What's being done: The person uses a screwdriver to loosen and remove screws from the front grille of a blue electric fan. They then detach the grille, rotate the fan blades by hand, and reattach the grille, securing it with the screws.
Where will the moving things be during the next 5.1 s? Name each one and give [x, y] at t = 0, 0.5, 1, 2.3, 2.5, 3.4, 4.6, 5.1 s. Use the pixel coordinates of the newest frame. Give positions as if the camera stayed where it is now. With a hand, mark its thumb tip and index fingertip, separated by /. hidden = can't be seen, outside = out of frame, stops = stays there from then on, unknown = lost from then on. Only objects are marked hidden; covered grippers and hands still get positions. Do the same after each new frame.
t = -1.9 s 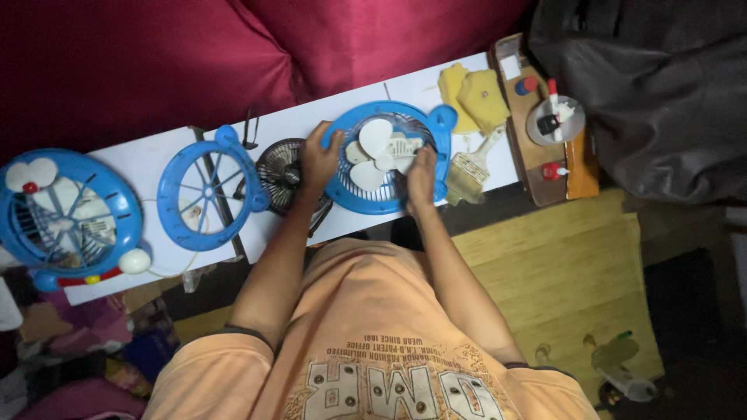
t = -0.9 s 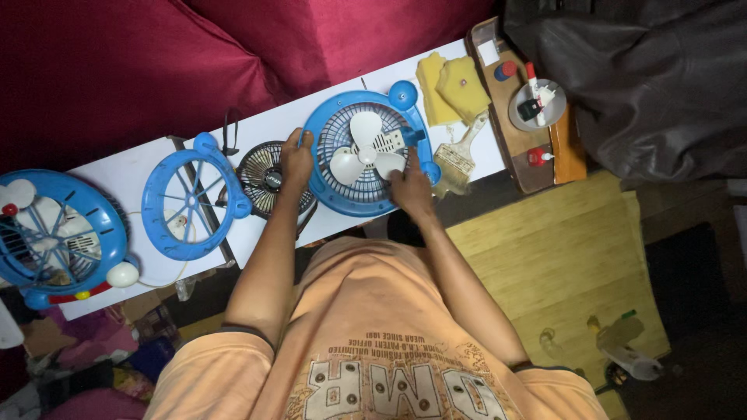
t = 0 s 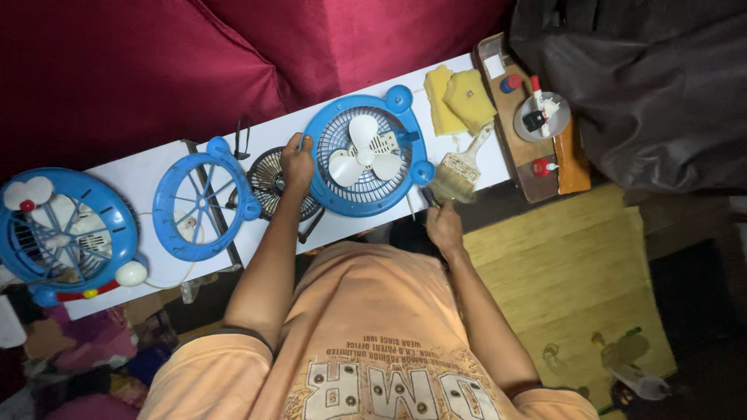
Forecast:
screwdriver with black and yellow handle: [427, 194] [496, 192] [454, 183] [408, 128] [404, 128] [396, 118] [402, 108] [395, 111]
left hand: [309, 137]/[314, 142] [321, 139]/[323, 140] [317, 145]/[319, 141] [312, 145]/[313, 143] [310, 140]/[309, 137] [381, 176]/[367, 149] [402, 122]/[405, 123] [403, 126]/[406, 114]
right hand: [434, 206]/[441, 204] [533, 230]/[535, 223] [486, 205]/[492, 198] [423, 134]/[426, 116] [411, 127]/[423, 120] [402, 92]/[417, 109] [406, 83]/[426, 101] [409, 113]/[408, 106]

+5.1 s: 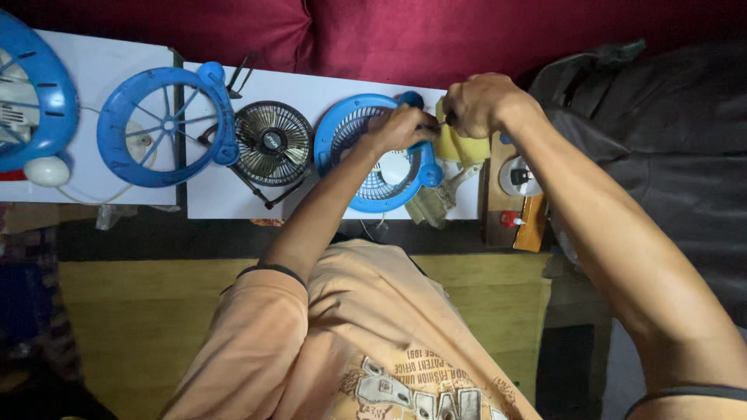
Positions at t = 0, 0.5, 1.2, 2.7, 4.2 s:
screwdriver with black and yellow handle: [444, 121] [447, 130] [439, 136] [447, 133] [450, 131]
left hand: [433, 138]/[439, 127] [430, 143]/[432, 140] [415, 148]/[415, 141] [381, 166]/[387, 168] [391, 161]/[392, 128]
right hand: [458, 130]/[454, 123] [451, 111]/[467, 129] [453, 127]/[467, 132] [470, 132]/[469, 134] [485, 138]/[462, 114]

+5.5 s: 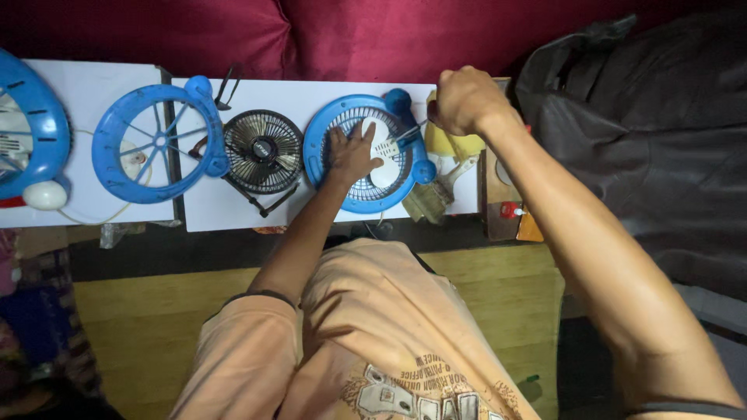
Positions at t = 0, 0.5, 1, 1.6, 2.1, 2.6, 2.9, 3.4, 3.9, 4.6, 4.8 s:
screwdriver with black and yellow handle: [426, 121] [430, 123] [429, 123] [432, 116] [423, 126] [432, 126] [437, 127] [445, 120] [439, 121] [437, 115] [432, 113]
left hand: [383, 162]/[373, 121] [384, 160]/[379, 124] [407, 141]/[409, 132] [378, 160]/[372, 122] [380, 162]/[378, 126] [380, 161]/[378, 127] [385, 159]/[383, 123] [414, 141]/[416, 135] [382, 155]/[370, 116] stops
right hand: [436, 111]/[454, 102] [457, 124]/[459, 117] [421, 112]/[459, 110] [445, 118]/[459, 105] [430, 103]/[457, 87] [452, 111]/[459, 117] [452, 117]/[465, 124] [448, 110]/[484, 103] [449, 116]/[466, 99] [454, 97]/[473, 80] [447, 107]/[457, 91]

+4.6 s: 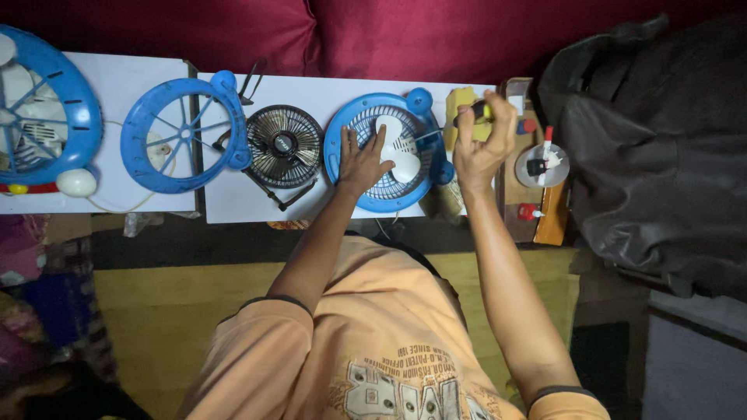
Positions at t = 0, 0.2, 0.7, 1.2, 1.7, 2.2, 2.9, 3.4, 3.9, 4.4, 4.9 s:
blue fan with white blades: [383, 153] [382, 149] [389, 156] [398, 162] [397, 160] [398, 155] [402, 153] [400, 167] stops
screwdriver with black and yellow handle: [449, 125] [444, 124] [463, 137] [479, 152] [474, 158] [480, 162] [479, 163] [488, 184] [477, 184] [471, 186] [479, 186]
left hand: [394, 165]/[382, 124] [393, 163]/[382, 123] [392, 158]/[381, 127] [361, 129]/[358, 116] [361, 125]/[358, 114] [368, 119]/[367, 106] [380, 113]/[383, 104] [377, 123]/[382, 113] stops
right hand: [467, 107]/[487, 92] [459, 118]/[470, 102] [482, 126]/[476, 135] [509, 146]/[495, 155] [508, 178]/[513, 177] [502, 160]/[496, 172] [499, 183]/[501, 178] [515, 185]/[504, 192] [501, 193]/[509, 204] [489, 217]/[484, 208] [498, 204]/[507, 196]

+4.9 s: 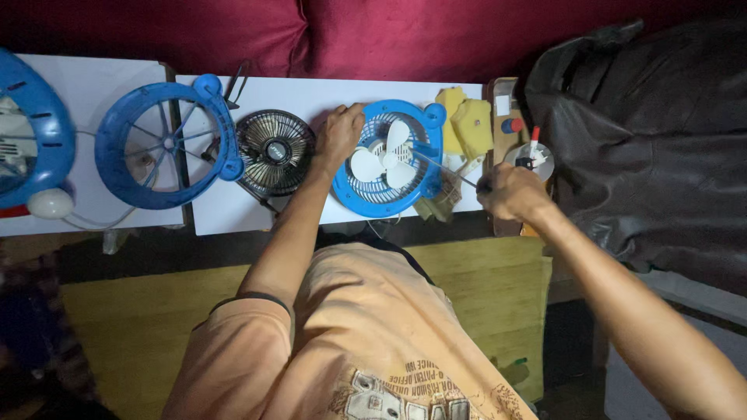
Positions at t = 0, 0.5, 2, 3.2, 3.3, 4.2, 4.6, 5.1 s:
blue fan with white blades: [386, 160] [386, 160] [378, 159] [382, 175] [378, 174] [382, 172] [378, 175] [376, 177]
screwdriver with black and yellow handle: [463, 180] [460, 183] [463, 202] [469, 189] [465, 189] [469, 188] [466, 192] [458, 187]
left hand: [360, 115]/[364, 105] [363, 115]/[366, 105] [351, 109]/[350, 98] [377, 140]/[383, 125] [370, 135]/[387, 118] [368, 135]/[379, 119] [374, 140]/[382, 124] [363, 139]/[380, 125]
right hand: [482, 197]/[490, 188] [487, 204]/[481, 178] [477, 229]/[480, 208] [487, 193]/[470, 188] [483, 197]/[467, 189] [489, 201]/[476, 194] [483, 196]/[471, 191] [481, 206]/[466, 189]

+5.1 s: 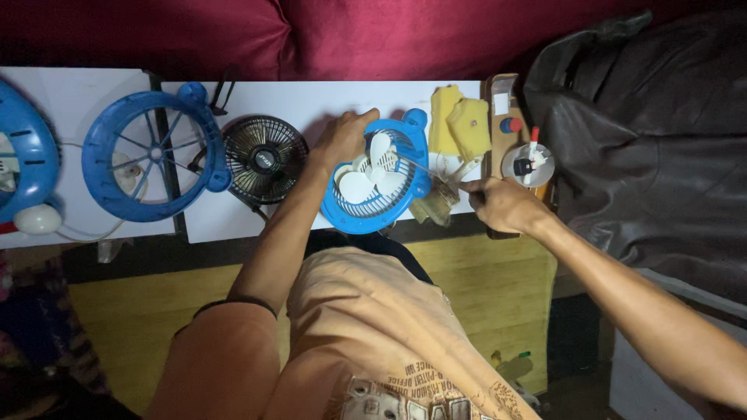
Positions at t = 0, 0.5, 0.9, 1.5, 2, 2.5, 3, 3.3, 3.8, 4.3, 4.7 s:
screwdriver with black and yellow handle: [455, 186] [447, 191] [461, 195] [457, 188] [449, 184] [448, 176] [482, 200] [461, 217] [446, 222] [445, 222] [445, 238]
left hand: [358, 136]/[375, 121] [360, 133]/[370, 119] [353, 131]/[376, 115] [360, 133]/[375, 122] [356, 133]/[373, 121] [351, 132]/[367, 118] [353, 132]/[365, 114] [351, 121]/[364, 111] [350, 118]/[364, 110] [351, 120]/[362, 114] [348, 124]/[359, 115]
right hand: [479, 206]/[464, 188] [478, 216]/[478, 214] [484, 208]/[476, 204] [476, 196]/[463, 187] [478, 207]/[487, 207] [477, 192]/[468, 177] [517, 220]/[517, 223] [478, 247]/[476, 231] [461, 249]/[458, 232] [462, 248]/[456, 230] [460, 257]/[450, 240]

